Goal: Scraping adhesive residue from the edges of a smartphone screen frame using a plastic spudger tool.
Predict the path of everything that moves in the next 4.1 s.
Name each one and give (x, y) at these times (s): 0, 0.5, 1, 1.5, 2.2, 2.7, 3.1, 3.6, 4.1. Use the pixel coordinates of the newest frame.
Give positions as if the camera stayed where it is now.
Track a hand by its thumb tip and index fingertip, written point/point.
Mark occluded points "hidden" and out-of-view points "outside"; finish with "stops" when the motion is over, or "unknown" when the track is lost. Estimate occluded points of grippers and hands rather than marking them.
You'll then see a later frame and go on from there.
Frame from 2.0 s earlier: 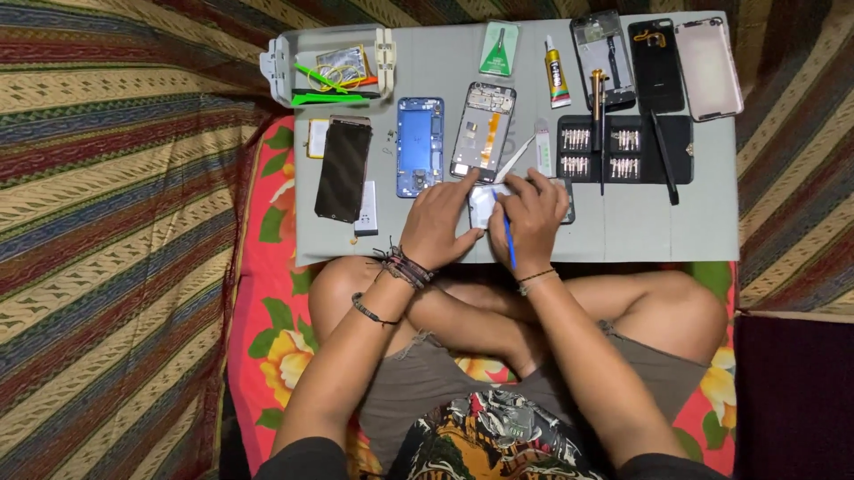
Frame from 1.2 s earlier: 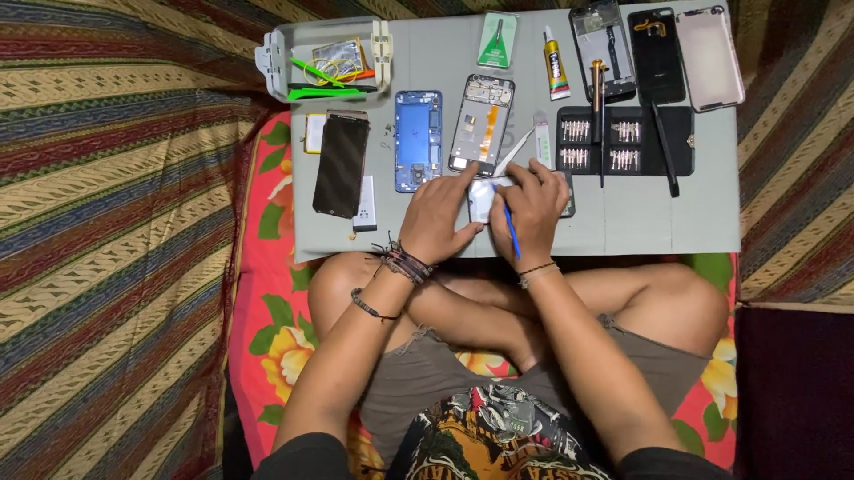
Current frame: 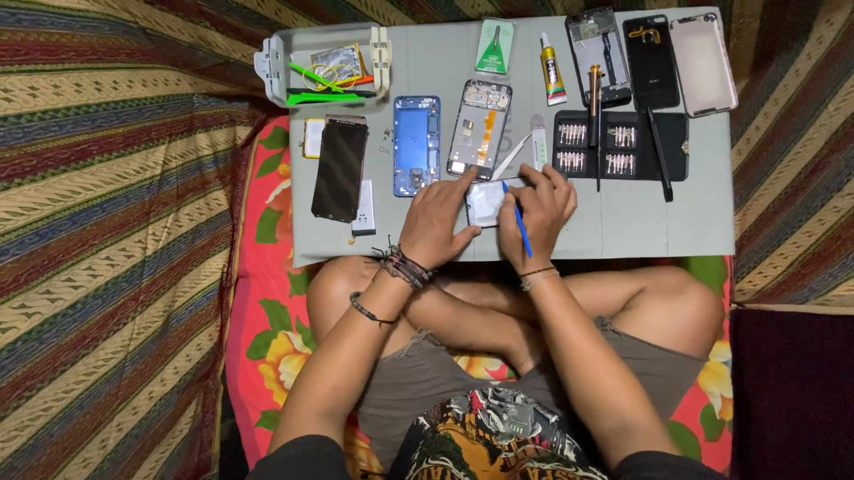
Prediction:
blue plastic spudger: (519, 221) (520, 221) (510, 221) (518, 221) (507, 225) (514, 223) (501, 224) (510, 225) (511, 226)
right hand: (504, 194)/(505, 195) (506, 194)/(508, 194) (494, 197)/(495, 195) (501, 195)/(503, 195) (493, 196)/(496, 196) (501, 195)/(500, 194) (486, 198)/(487, 194) (498, 196)/(499, 198) (496, 197)/(497, 197)

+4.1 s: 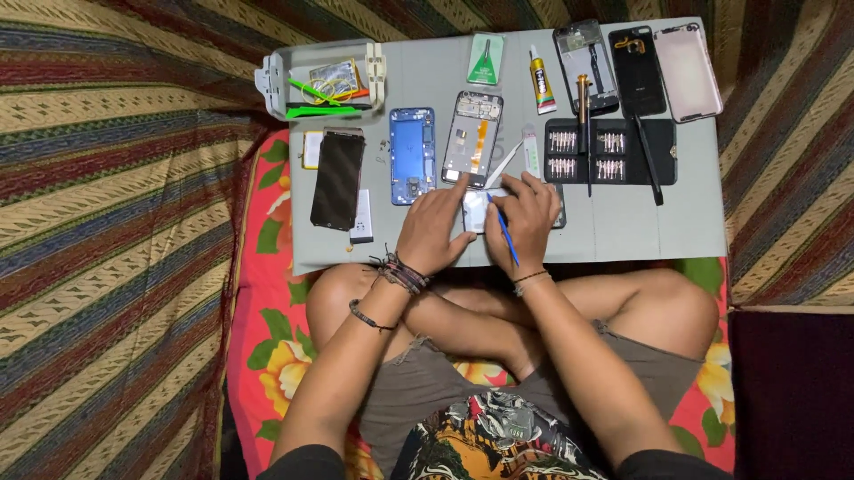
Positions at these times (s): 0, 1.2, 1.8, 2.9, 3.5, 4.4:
blue plastic spudger: (504, 231) (495, 233) (492, 240) (513, 242) (525, 242) (513, 234)
left hand: (473, 235)/(465, 175) (472, 237)/(467, 178) (470, 236)/(466, 178) (471, 238)/(458, 173) (474, 221)/(470, 210) (481, 233)/(470, 175)
right hand: (489, 202)/(491, 202) (476, 207)/(479, 203) (471, 214)/(476, 208) (481, 214)/(484, 212) (485, 218)/(480, 223) (493, 209)/(501, 202)

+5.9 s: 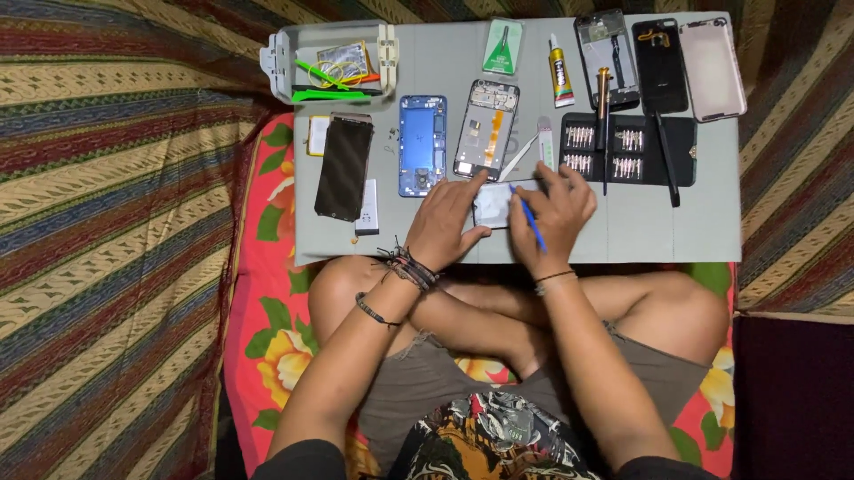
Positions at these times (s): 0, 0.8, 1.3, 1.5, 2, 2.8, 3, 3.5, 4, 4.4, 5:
blue plastic spudger: (530, 219) (563, 193) (556, 194) (550, 194) (546, 198) (539, 199) (539, 203) (541, 203) (542, 202) (522, 204) (503, 213)
left hand: (492, 229)/(484, 170) (488, 232)/(484, 175) (490, 232)/(487, 175) (489, 232)/(488, 175) (490, 232)/(488, 177) (488, 232)/(486, 175) (490, 232)/(487, 176) (489, 232)/(486, 177) (491, 231)/(487, 178) (490, 232)/(488, 178) (484, 233)/(467, 159)
right hand: (511, 195)/(516, 193) (530, 186)/(535, 187) (527, 185)/(531, 186) (518, 187)/(523, 186) (516, 188)/(519, 186) (508, 190)/(513, 187) (509, 192)/(514, 187) (510, 192)/(514, 188) (511, 191)/(515, 187) (489, 192)/(493, 189) (478, 200)/(482, 196)

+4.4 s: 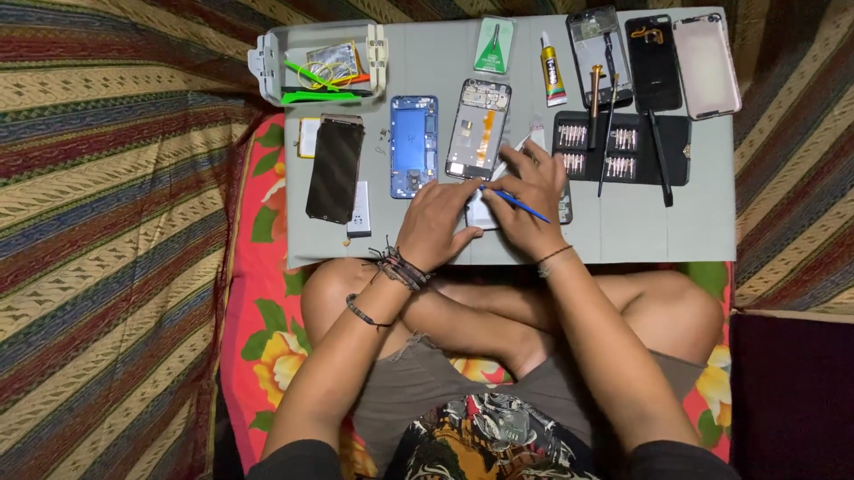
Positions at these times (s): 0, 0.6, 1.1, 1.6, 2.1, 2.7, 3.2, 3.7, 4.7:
blue plastic spudger: (515, 204) (496, 213) (506, 219) (530, 220) (507, 223) (511, 226) (508, 236) (514, 223) (505, 226)
left hand: (484, 233)/(481, 179) (478, 234)/(459, 160) (481, 234)/(446, 156) (480, 234)/(458, 167) (481, 239)/(471, 226) (485, 226)/(484, 223) stops
right hand: (481, 192)/(486, 189) (471, 201)/(475, 197) (478, 202)/(482, 198) (502, 203)/(508, 198) (487, 202)/(491, 199) (488, 197)/(497, 195) (495, 212)/(505, 202) (500, 207)/(495, 204) (491, 209)/(486, 207)

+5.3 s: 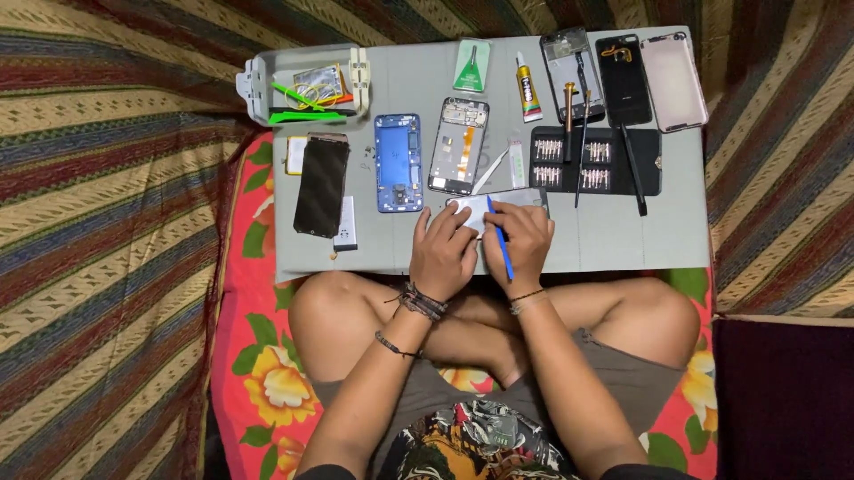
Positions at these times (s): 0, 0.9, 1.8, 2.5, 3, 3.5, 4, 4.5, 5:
blue plastic spudger: (500, 239) (507, 238) (506, 239) (517, 240) stops
left hand: (473, 238)/(473, 237) (473, 238)/(474, 237) (473, 239)/(473, 237) (485, 241)/(490, 232) stops
right hand: (490, 222)/(483, 219) (500, 220)/(494, 217) (497, 224)/(491, 221) (509, 222)/(504, 218) (516, 224)/(511, 220) (503, 222)/(498, 220) (515, 223)/(509, 220) (503, 225)/(500, 221) (507, 226)/(502, 223)

